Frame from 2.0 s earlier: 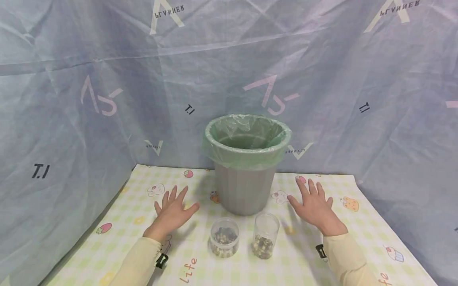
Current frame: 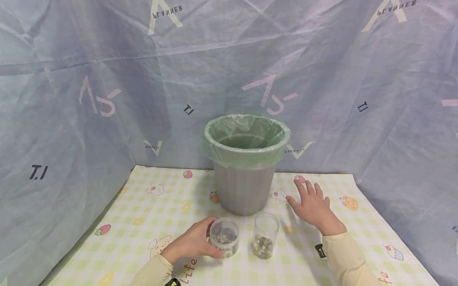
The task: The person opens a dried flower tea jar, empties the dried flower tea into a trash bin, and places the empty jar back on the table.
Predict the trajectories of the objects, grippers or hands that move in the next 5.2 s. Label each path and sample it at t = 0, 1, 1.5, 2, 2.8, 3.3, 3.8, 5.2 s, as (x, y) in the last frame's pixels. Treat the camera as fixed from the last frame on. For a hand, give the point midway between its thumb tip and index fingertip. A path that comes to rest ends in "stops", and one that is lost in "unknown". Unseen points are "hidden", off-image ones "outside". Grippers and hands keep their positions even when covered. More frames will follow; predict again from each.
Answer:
short clear jar of dried flower tea: (224, 240) (224, 240) (223, 233) (220, 219) (217, 198) (220, 194) (225, 194) (233, 205)
clear round plastic jar lid: (224, 230) (224, 231) (224, 224) (222, 211) (224, 191) (230, 189) (240, 192) (247, 204)
left hand: (223, 236) (224, 238) (222, 231) (219, 220) (218, 197) (222, 195) (230, 196) (238, 206)

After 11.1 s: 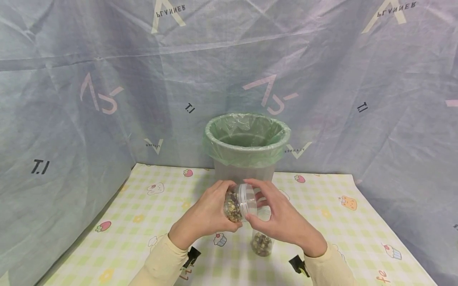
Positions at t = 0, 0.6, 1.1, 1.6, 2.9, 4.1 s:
right hand: (246, 199) (246, 202) (246, 201) (249, 189) (248, 195) (247, 201)

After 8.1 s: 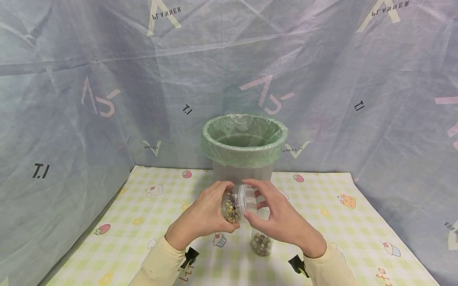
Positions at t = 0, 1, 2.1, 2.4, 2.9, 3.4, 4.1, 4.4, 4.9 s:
short clear jar of dried flower tea: (231, 204) (230, 203) (211, 185) (200, 178) (180, 169) (173, 168) stops
clear round plastic jar lid: (246, 203) (249, 201) (246, 202) (242, 206) (232, 218) (223, 231) (220, 242) (221, 246) (224, 247)
left hand: (238, 206) (237, 205) (213, 187) (201, 180) (184, 171) (178, 169) stops
right hand: (245, 199) (247, 197) (244, 200) (238, 204) (226, 216) (217, 227) (213, 238) (215, 242) (218, 244)

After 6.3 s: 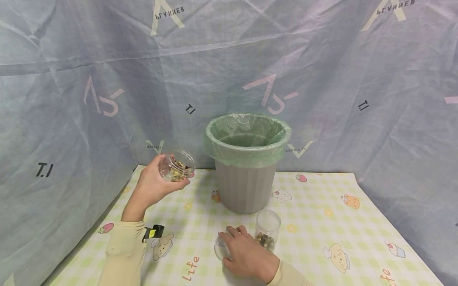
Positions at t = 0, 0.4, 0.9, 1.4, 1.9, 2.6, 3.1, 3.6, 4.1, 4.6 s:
short clear jar of dried flower tea: (177, 167) (177, 167) (175, 166) (174, 166) (174, 166) (173, 166) (172, 165) (171, 164) (170, 159) (182, 142)
left hand: (180, 169) (180, 168) (180, 168) (178, 168) (178, 168) (178, 168) (177, 168) (177, 167) (175, 161) (186, 144)
right hand: (221, 250) (221, 250) (218, 248) (217, 241) (223, 231) (248, 193) (262, 158) (261, 150) stops

